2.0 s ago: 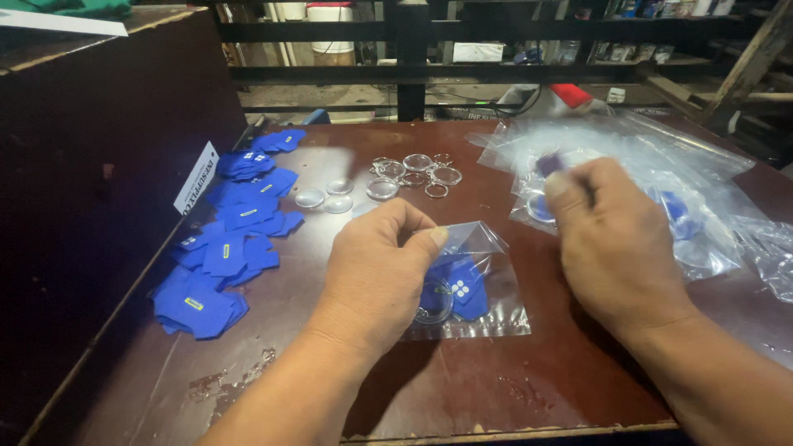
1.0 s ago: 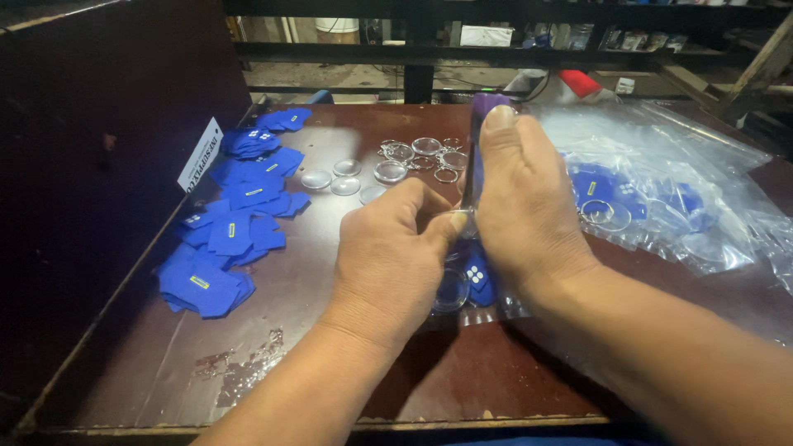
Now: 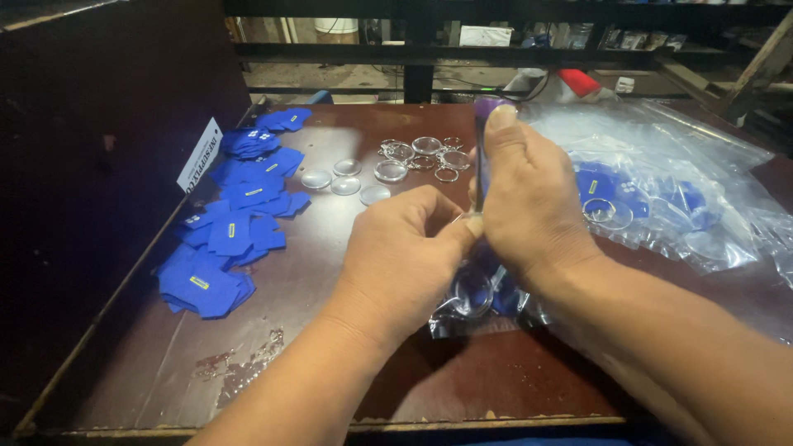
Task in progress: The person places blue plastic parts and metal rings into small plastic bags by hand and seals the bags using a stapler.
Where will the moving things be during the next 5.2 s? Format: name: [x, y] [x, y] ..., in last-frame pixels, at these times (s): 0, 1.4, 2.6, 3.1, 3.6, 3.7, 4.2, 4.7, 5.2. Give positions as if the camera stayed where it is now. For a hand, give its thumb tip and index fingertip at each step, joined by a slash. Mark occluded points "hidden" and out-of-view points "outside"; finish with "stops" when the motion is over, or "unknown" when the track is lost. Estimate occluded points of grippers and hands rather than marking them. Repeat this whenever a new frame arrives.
purple and silver stapler: [486, 155] [530, 246] [530, 246] [530, 246] [530, 246] [530, 246] [530, 246] [530, 246] [514, 225]
clear bag of blue parts and keyring: [481, 285] [618, 129] [586, 205] stops
clear plastic bag: hidden hidden [682, 159] [687, 141] [663, 110] [638, 108] [501, 138] [477, 168] [435, 201]
left hand: [480, 224]/[464, 243] [408, 183]/[395, 159] [395, 191]/[403, 184] [395, 194]/[403, 188] [398, 193]/[409, 190] [398, 192]/[408, 190] [427, 202]/[423, 201] [420, 152]/[423, 161] [355, 216]/[355, 154]
right hand: [507, 105]/[474, 167] [675, 109]/[674, 88] [698, 190]/[689, 192] [705, 137]/[708, 145] [709, 97]/[715, 105] [683, 86]/[700, 110] [546, 110]/[568, 105] [535, 97]/[553, 77] [503, 244]/[502, 180]

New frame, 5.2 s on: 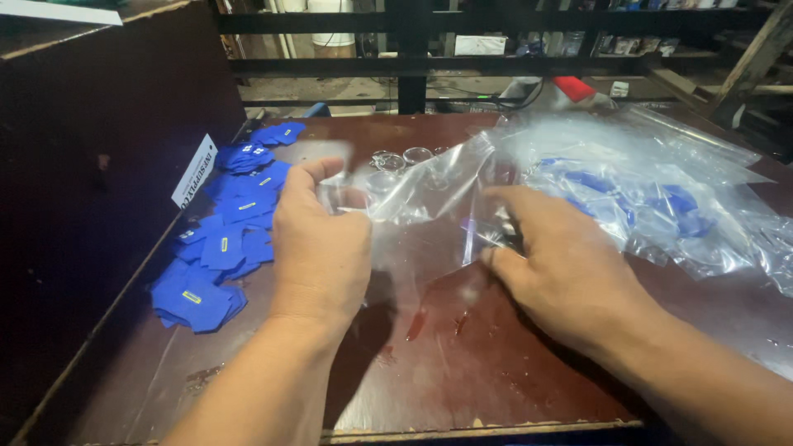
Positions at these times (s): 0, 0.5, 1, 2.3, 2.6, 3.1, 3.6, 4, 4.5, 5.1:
purple and silver stapler: [498, 233] [596, 255] stops
clear plastic bag: [421, 211] [426, 277] [430, 314] [437, 316] [438, 315] [450, 305] [441, 301] [453, 304] [441, 275] [442, 270]
clear round keychain with metal ring: [443, 173] [443, 173] [443, 173] [443, 173] [443, 173] [444, 171] [470, 187] [485, 168] [508, 206] [489, 219]
left hand: [343, 228]/[343, 167] [400, 213]/[422, 180] [395, 203]/[396, 207] [424, 220]/[410, 237] [424, 216]/[408, 240] [410, 208]/[411, 233] [400, 210]/[398, 221] [385, 220]/[405, 210] [375, 191]/[385, 211] [405, 192]/[404, 196]
right hand: [489, 252]/[487, 189] [448, 226]/[438, 221] [481, 192]/[475, 186] [456, 235]/[449, 218] [476, 208]/[470, 226] [494, 181]/[446, 165] [466, 198]/[483, 188] [495, 166]/[480, 141] [497, 195]/[490, 200] [470, 216]/[464, 218]

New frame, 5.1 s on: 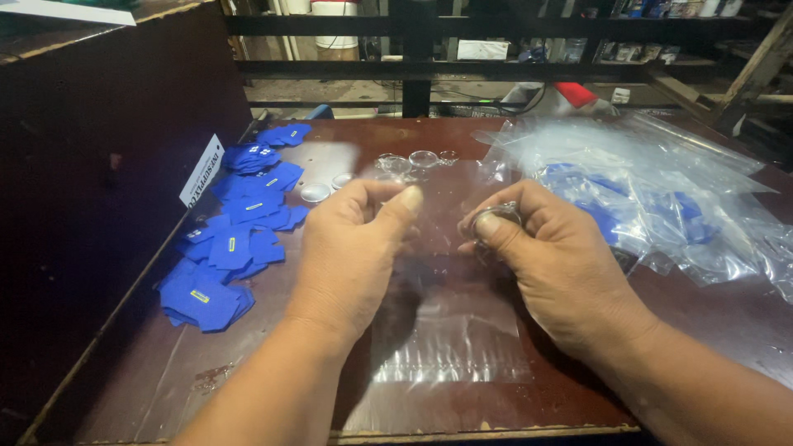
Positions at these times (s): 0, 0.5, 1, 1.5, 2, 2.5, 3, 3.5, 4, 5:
clear plastic bag: [449, 273] [443, 272] [443, 278] [441, 274] [442, 282] [448, 284] [443, 269] [439, 262] [435, 235] [440, 232]
clear round keychain with metal ring: [496, 223] [520, 206] [477, 132] [462, 174] [468, 172] [487, 146] [443, 201] [448, 275] [445, 268] [450, 288]
left hand: [413, 195]/[412, 199] [408, 202]/[401, 218] [420, 208]/[407, 218] [417, 204]/[411, 220] [412, 199]/[415, 223] [420, 199]/[414, 242] [415, 196]/[428, 216] [400, 189]/[412, 197] [407, 193]/[400, 198] [425, 210]/[421, 226]
right hand: [477, 219]/[472, 222] [522, 194]/[501, 156] [471, 140]/[481, 120] [466, 166]/[460, 153] [473, 158]/[464, 159] [489, 127]/[484, 128] [454, 176]/[434, 169] [454, 179]/[445, 156] [511, 141]/[520, 94] [471, 233]/[467, 237]

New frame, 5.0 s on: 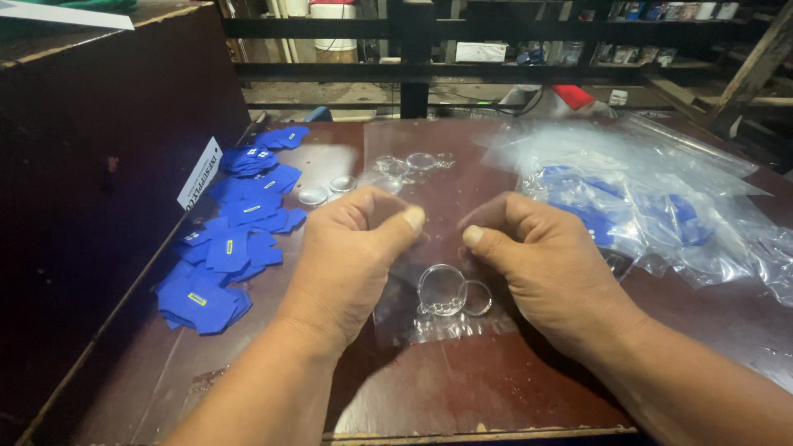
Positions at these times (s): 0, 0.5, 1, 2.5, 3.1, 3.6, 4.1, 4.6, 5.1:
clear plastic bag: [436, 235] [440, 233] [447, 234] [457, 209] [445, 224] [444, 220] [458, 205] [439, 210] [454, 228]
clear round keychain with metal ring: [446, 291] [454, 283] [459, 285] [458, 263] [453, 272] [451, 274] [454, 263] [430, 266] [434, 282]
clear plastic disc: hidden hidden hidden [373, 207] [376, 222] [371, 227] [407, 205] [432, 207] [443, 232]
left hand: [421, 214]/[417, 229] [381, 204]/[375, 191] [399, 192]/[370, 241] [323, 223]/[314, 211] [383, 216]/[376, 232] [387, 234]/[363, 220] [394, 219]/[415, 203] [420, 206]/[435, 200] [423, 216]/[445, 223]
right hand: [467, 236]/[462, 240] [477, 225]/[468, 229] [481, 221]/[479, 231] [496, 214]/[497, 210] [488, 221]/[487, 223] [483, 222]/[483, 220] [495, 210]/[495, 207] [466, 235]/[451, 217] [464, 246]/[437, 226]

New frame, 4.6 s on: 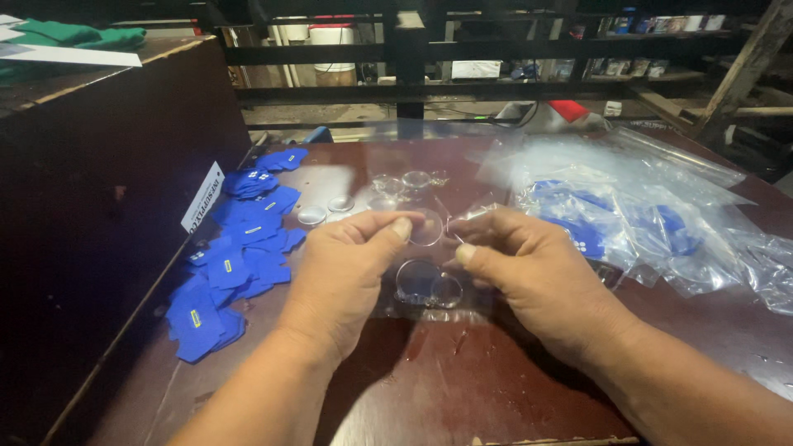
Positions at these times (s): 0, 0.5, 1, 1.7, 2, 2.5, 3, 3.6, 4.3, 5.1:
clear plastic bag: [431, 229] [447, 246] [435, 252] [425, 262] [431, 265] [440, 280] [435, 289] [434, 292] [431, 285] [432, 281]
clear round keychain with metal ring: [424, 284] [428, 298] [426, 312] [420, 318] [425, 331] [428, 334] [424, 342] [424, 338] [423, 336] [427, 321]
clear plastic disc: [424, 227] [435, 250] [475, 226] [487, 233] [502, 222] [474, 149] [456, 175] [453, 191] [449, 203] [481, 276]
left hand: [412, 226]/[427, 220] [416, 235]/[437, 240] [396, 236]/[398, 235] [382, 211]/[388, 227] [392, 218]/[397, 240] [403, 222]/[409, 250] [408, 227]/[413, 249] [405, 234]/[404, 246] [396, 225]/[397, 248] [391, 224]/[392, 248]
right hand: [458, 253]/[444, 235] [456, 263]/[430, 244] [485, 221]/[491, 234] [485, 230]/[486, 228] [504, 212]/[506, 212] [477, 139]/[475, 151] [461, 160]/[458, 175] [448, 179]/[454, 188] [446, 188]/[449, 202] [470, 278]/[469, 280]

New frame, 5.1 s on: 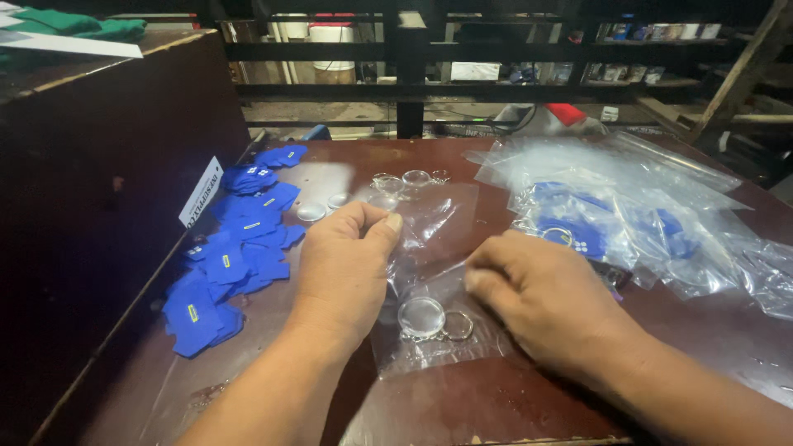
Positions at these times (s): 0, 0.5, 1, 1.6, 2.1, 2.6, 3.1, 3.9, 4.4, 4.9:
clear plastic bag: [434, 279] [434, 276] [433, 277] [437, 274] [435, 277] [434, 276] [436, 274] [435, 258] [443, 261] [440, 275]
clear plastic disc: [483, 275] [502, 321] [516, 308] [476, 181] [462, 187] [453, 202] [464, 194] [470, 254] [482, 278] [479, 298]
left hand: [394, 221]/[394, 245] [393, 221]/[399, 237] [394, 217]/[399, 233] [408, 225]/[403, 242] [411, 227]/[401, 238] [404, 219]/[396, 241] [401, 216]/[399, 241] [399, 204]/[403, 214] [407, 218]/[405, 233] [363, 193]/[383, 213]
right hand: [471, 276]/[469, 278] [502, 329]/[491, 324] [509, 306]/[508, 305] [470, 165]/[477, 177] [461, 172]/[462, 188] [455, 186]/[458, 199] [472, 179]/[470, 193] [486, 163]/[476, 146] [470, 232]/[464, 225] [467, 240]/[469, 250]

